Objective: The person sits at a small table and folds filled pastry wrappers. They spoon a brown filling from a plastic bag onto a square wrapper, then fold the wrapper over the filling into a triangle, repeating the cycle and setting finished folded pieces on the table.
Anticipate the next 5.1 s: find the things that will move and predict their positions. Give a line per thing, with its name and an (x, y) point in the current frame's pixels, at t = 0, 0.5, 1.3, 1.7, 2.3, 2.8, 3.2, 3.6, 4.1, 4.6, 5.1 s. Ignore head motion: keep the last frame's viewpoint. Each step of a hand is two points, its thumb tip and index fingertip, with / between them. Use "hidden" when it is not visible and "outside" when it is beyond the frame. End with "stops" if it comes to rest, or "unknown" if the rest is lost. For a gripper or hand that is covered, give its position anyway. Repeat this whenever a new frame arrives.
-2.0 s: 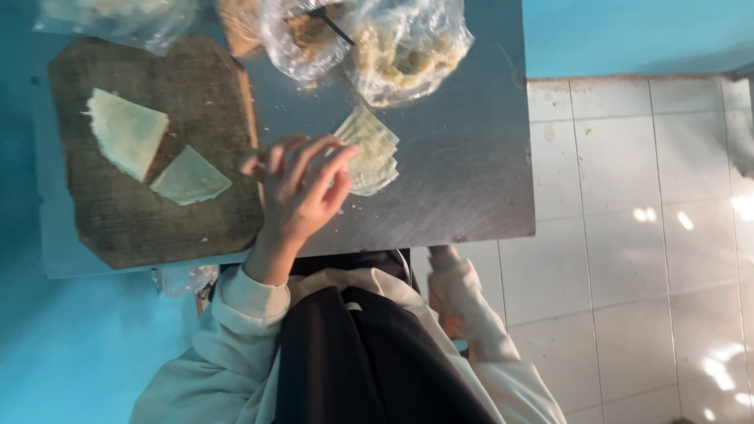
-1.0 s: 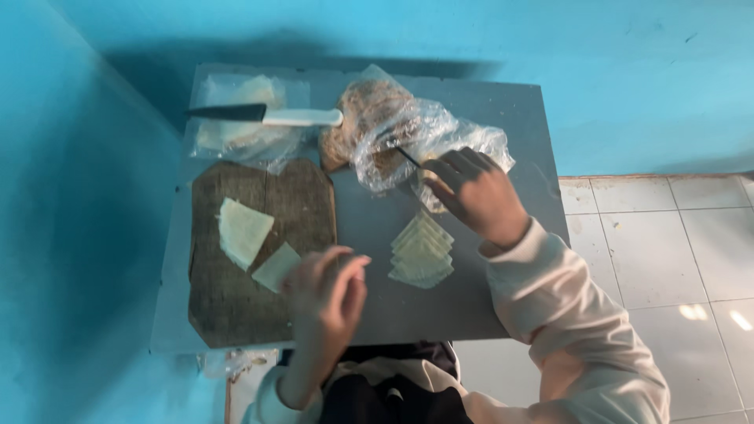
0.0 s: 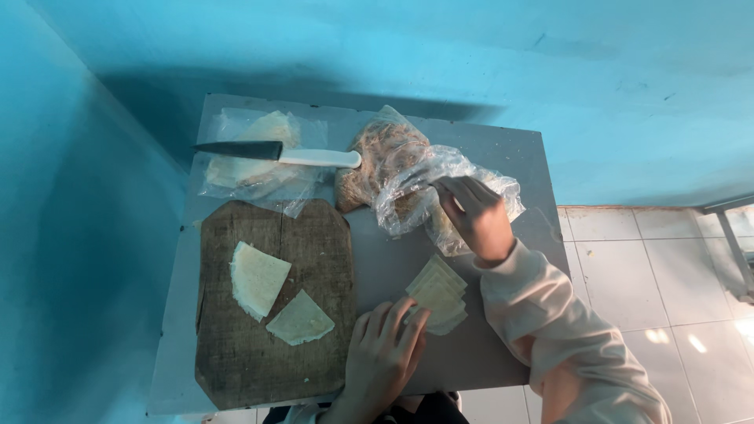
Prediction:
small black spoon: (431, 185) (420, 194) (425, 198) (428, 196) (429, 196) (426, 197) (427, 196) (432, 196) (452, 250) (459, 307) (461, 312)
left hand: (419, 332)/(423, 310) (420, 331)/(423, 309) (419, 327)/(422, 308) (419, 328)/(421, 309) (419, 327)/(421, 310) (420, 327)/(422, 311) (419, 328)/(421, 310) (419, 326)/(421, 309) (410, 337)/(424, 308) (429, 337)/(421, 325) (439, 337)/(435, 329)
right hand: (441, 191)/(441, 182) (430, 204)/(428, 190) (439, 203)/(433, 193) (442, 199)/(436, 190) (446, 203)/(439, 194) (444, 203)/(437, 195) (449, 196)/(438, 191) (459, 194)/(446, 192) (498, 247)/(479, 249) (502, 305)/(484, 306) (504, 318)/(488, 314)

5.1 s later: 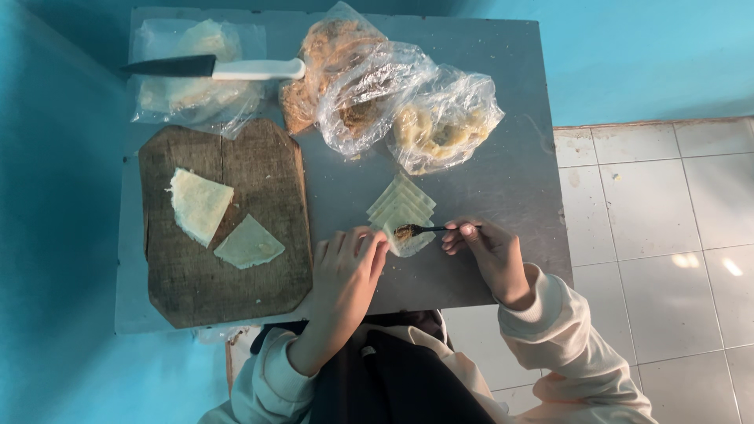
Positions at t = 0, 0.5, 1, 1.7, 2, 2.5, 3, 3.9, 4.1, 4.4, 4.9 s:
small black spoon: (430, 228) (428, 232) (424, 238) (427, 240) (429, 241) (427, 253) (427, 258) (425, 247) (421, 246) (431, 241) (436, 243)
right hand: (466, 228)/(451, 226) (465, 238)/(450, 231) (459, 255)/(453, 247) (461, 259)/(455, 251) (466, 257)/(458, 248) (464, 265)/(459, 262) (463, 270)/(458, 266) (457, 267)/(450, 257) (450, 268)/(444, 257) (461, 262)/(456, 255) (470, 264)/(464, 257)

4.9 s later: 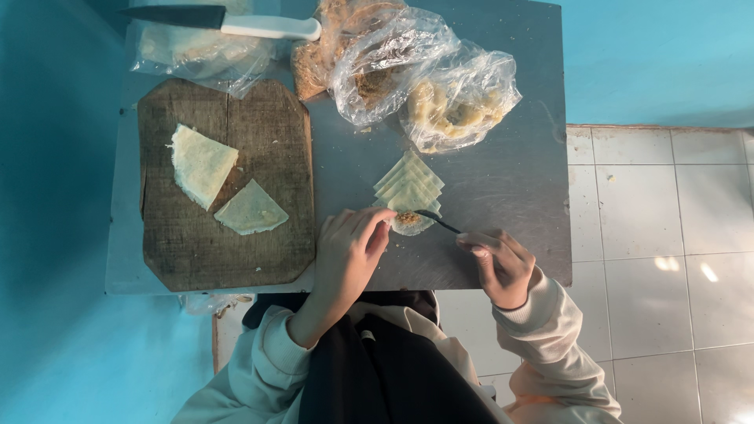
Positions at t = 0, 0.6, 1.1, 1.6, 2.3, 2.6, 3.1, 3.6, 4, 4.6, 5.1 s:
small black spoon: (441, 221) (415, 93) (391, 79) (428, 102) (439, 215) (436, 220) (450, 192) (388, 101) (375, 97) (383, 96) (383, 96)
thin pale pastry wrapper: (410, 214) (402, 205) (394, 200) (397, 199) (409, 205) (407, 205) (408, 207) (405, 208) (404, 207) (411, 209) (409, 209)
left hand: (385, 226)/(390, 212) (378, 221)/(382, 198) (373, 220)/(377, 195) (373, 216)/(378, 192) (382, 219)/(388, 197) (381, 221)/(387, 199) (380, 222)/(385, 196) (378, 227)/(382, 206) (379, 223)/(378, 202) (388, 228)/(388, 212) (394, 228)/(392, 207)
right hand: (474, 244)/(468, 237) (425, 97)/(428, 84) (400, 75)/(400, 67) (465, 93)/(453, 97) (474, 224)/(465, 222) (464, 240)/(463, 236) (481, 209)/(471, 201) (405, 123)/(397, 99) (389, 127)/(387, 89) (442, 223)/(452, 207) (430, 220)/(437, 211)

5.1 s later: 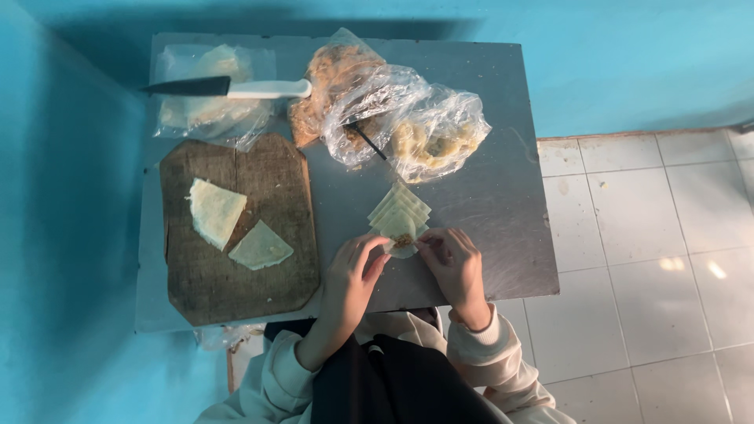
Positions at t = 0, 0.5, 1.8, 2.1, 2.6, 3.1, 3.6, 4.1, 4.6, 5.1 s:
left hand: (387, 255)/(384, 237) (389, 251)/(392, 235) (385, 265)/(397, 241) (386, 268)/(396, 245) (386, 266)/(398, 240) (385, 266)/(396, 241) (389, 268)/(397, 241) (401, 264)/(394, 247) (397, 250)/(397, 239) (387, 248)/(398, 232)
right hand: (421, 245)/(426, 236) (419, 249)/(419, 236) (419, 255)/(410, 241) (420, 256)/(413, 243) (418, 254)/(412, 241) (421, 250)/(416, 242) (428, 266)/(413, 251) (419, 260)/(411, 241) (418, 252)/(412, 239) (412, 241)/(409, 231)

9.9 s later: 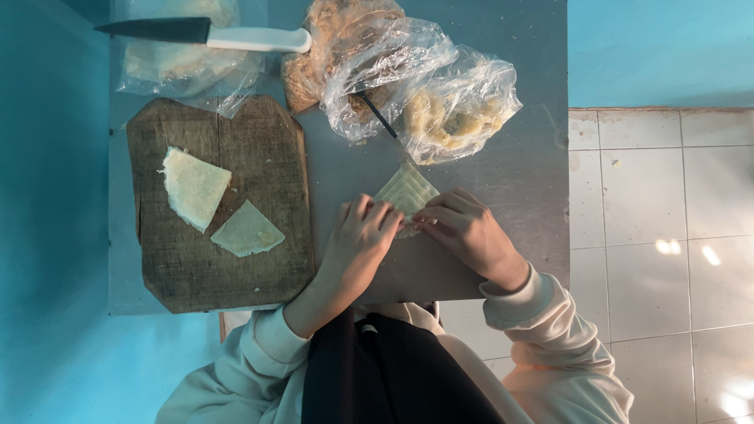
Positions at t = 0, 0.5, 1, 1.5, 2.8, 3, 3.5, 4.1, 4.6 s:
thin pale pastry wrapper: (408, 211) (407, 210) (406, 208) (406, 209) (409, 202) (409, 202) (408, 201) (407, 198) (407, 195)
left hand: (398, 228)/(400, 213) (396, 224)/(400, 213) (402, 223)/(400, 212) (402, 223)/(397, 209) (400, 216)/(399, 203) (402, 215)/(399, 200) (403, 212)/(400, 195) (403, 209)/(401, 190) (401, 206)/(400, 188)
right hand: (421, 229)/(420, 217) (419, 222)/(417, 212) (419, 219)/(414, 211) (421, 216)/(413, 204) (426, 216)/(420, 199) (424, 215)/(420, 201) (421, 215)/(417, 199) (419, 210)/(417, 195) (420, 209)/(417, 195)

